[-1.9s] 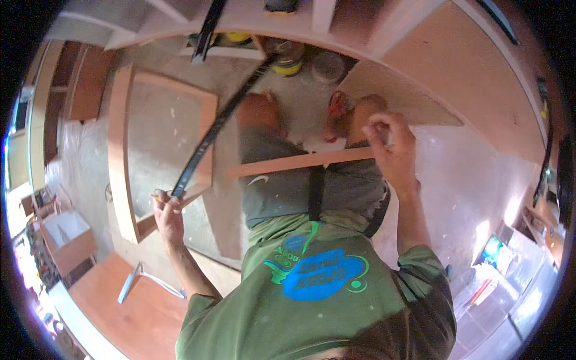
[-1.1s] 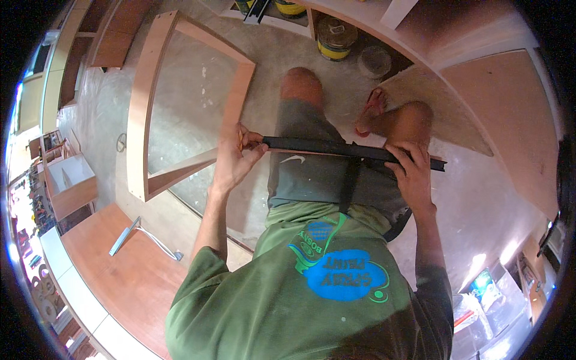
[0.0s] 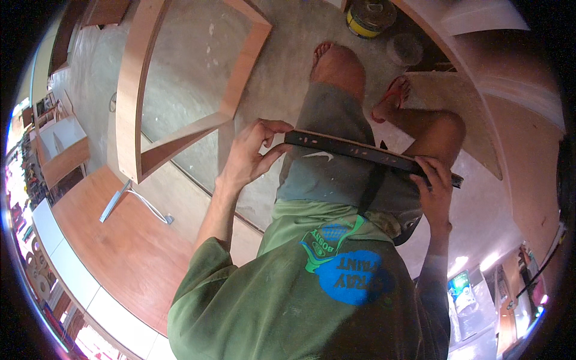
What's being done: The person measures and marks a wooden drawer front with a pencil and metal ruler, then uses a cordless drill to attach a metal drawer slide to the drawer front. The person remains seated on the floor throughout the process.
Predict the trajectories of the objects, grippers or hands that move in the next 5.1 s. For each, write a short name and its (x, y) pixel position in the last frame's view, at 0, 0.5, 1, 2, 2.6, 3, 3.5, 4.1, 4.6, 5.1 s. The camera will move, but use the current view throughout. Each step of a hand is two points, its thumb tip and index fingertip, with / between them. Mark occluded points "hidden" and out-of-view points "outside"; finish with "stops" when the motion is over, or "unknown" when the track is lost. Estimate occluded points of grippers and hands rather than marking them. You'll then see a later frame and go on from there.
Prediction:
left hand: (290, 147)/(266, 140) (289, 145)/(267, 139) (292, 148)/(276, 135) (290, 130)/(279, 130) (286, 128)/(278, 131) (285, 129)/(276, 131) (285, 128)/(276, 131) (287, 127)/(278, 131) (283, 124)/(278, 130) (293, 130)/(280, 131)

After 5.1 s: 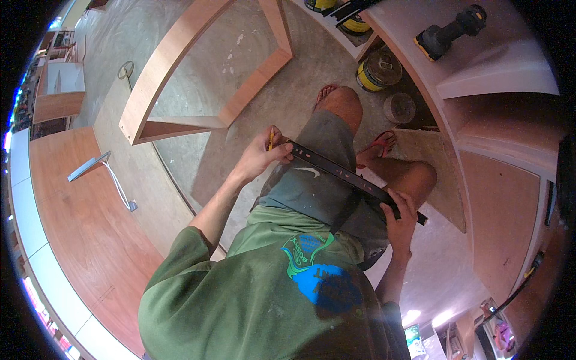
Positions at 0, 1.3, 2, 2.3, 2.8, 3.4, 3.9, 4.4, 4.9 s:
left hand: (291, 145)/(279, 143) (281, 138)/(276, 141) (280, 137)/(277, 141) (285, 140)/(277, 141) (289, 146)/(280, 141) stops

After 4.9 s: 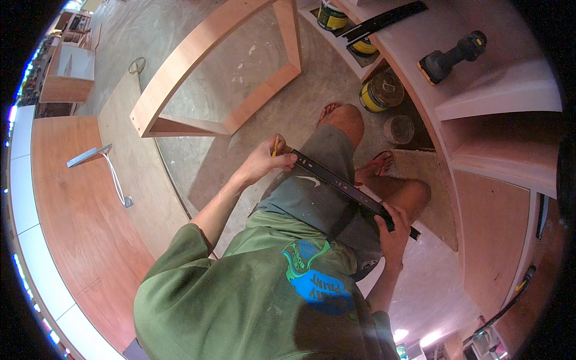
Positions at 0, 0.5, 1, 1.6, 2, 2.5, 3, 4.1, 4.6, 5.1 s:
black metal drawer slide: (355, 193) (355, 193) (355, 193) (344, 187) (291, 135) (223, 86) (210, 79) (206, 76) stops
narrow wooden strip: hidden hidden (356, 187) (347, 179) (292, 125) (219, 79) (206, 74) (202, 72) stops
short yellow pencil: (275, 146) (274, 146) (273, 146) (254, 151) (200, 158) (176, 148) (173, 147) (169, 150) stops
left hand: (296, 156)/(283, 152) (295, 157)/(280, 153) (292, 155)/(278, 151) (274, 159)/(257, 155) (216, 150)/(202, 156) (179, 128)/(177, 143) (173, 127)/(172, 142) (167, 129)/(169, 144) stops
right hand: (380, 217)/(387, 204) (378, 218)/(386, 205) (376, 217)/(384, 205) (374, 196)/(364, 190) (337, 123)/(327, 118) (263, 47)/(251, 54) (243, 40)/(234, 45) (235, 38)/(230, 45) stops

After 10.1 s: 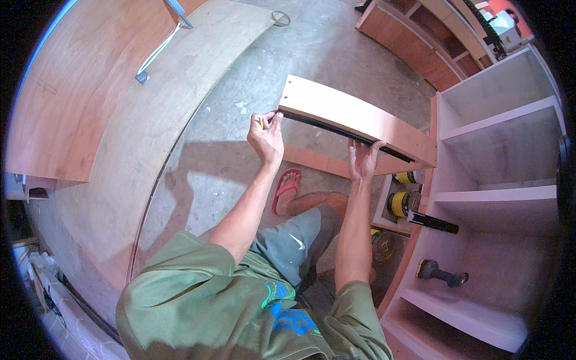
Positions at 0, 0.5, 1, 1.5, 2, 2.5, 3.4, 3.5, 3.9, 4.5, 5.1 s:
black metal drawer slide: (347, 134) (348, 134) (348, 134) (348, 134) (349, 138) (350, 191) (315, 292) (313, 290) stops
narrow wooden strip: (349, 129) (350, 129) (350, 129) (350, 130) (351, 132) (356, 186) (320, 292) (318, 291) (319, 290) (321, 285) (320, 285)
short yellow pencil: (261, 124) (262, 124) (262, 125) (262, 124) (262, 125) (268, 159) (300, 214) (301, 211) (295, 214) (293, 217) (292, 218)
left hand: (279, 113)/(267, 127) (280, 113)/(267, 127) (279, 113)/(268, 126) (278, 113)/(267, 127) (280, 115)/(268, 127) (286, 159)/(274, 159) (306, 229)/(302, 219) (306, 225)/(303, 216) (300, 227)/(297, 217) stops
right hand: (385, 142)/(371, 127) (386, 143)/(371, 128) (386, 143)/(372, 128) (385, 143)/(371, 127) (386, 146)/(373, 130) (387, 201)/(371, 189) (328, 312)/(321, 301) (326, 308)/(317, 298) (325, 309)/(313, 300) (307, 295)/(325, 287) (307, 297)/(323, 289)

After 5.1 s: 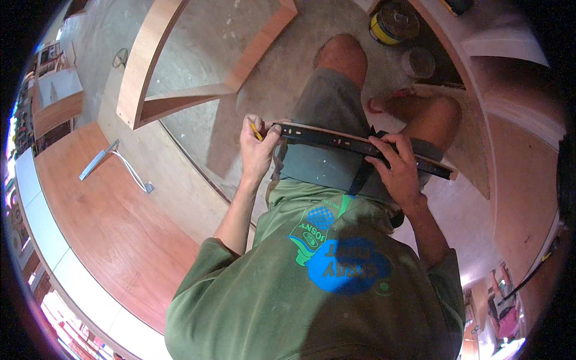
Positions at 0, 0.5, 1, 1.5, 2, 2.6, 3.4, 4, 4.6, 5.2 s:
short yellow pencil: (256, 130) (255, 132) (255, 130) (251, 130) (249, 130) (255, 130) (266, 124) (263, 126) (250, 124) (261, 136)
left hand: (277, 126)/(262, 127) (276, 127)/(260, 128) (276, 124)/(260, 126) (273, 125)/(256, 127) (269, 126)/(253, 128) (275, 125)/(259, 126) (276, 138)/(273, 122) (276, 141)/(269, 125) (269, 130)/(254, 125) (274, 134)/(270, 130)
right hand: (371, 162)/(373, 139) (370, 162)/(372, 137) (372, 160)/(373, 136) (400, 167)/(406, 146) (396, 166)/(401, 145) (360, 156)/(357, 144) stops

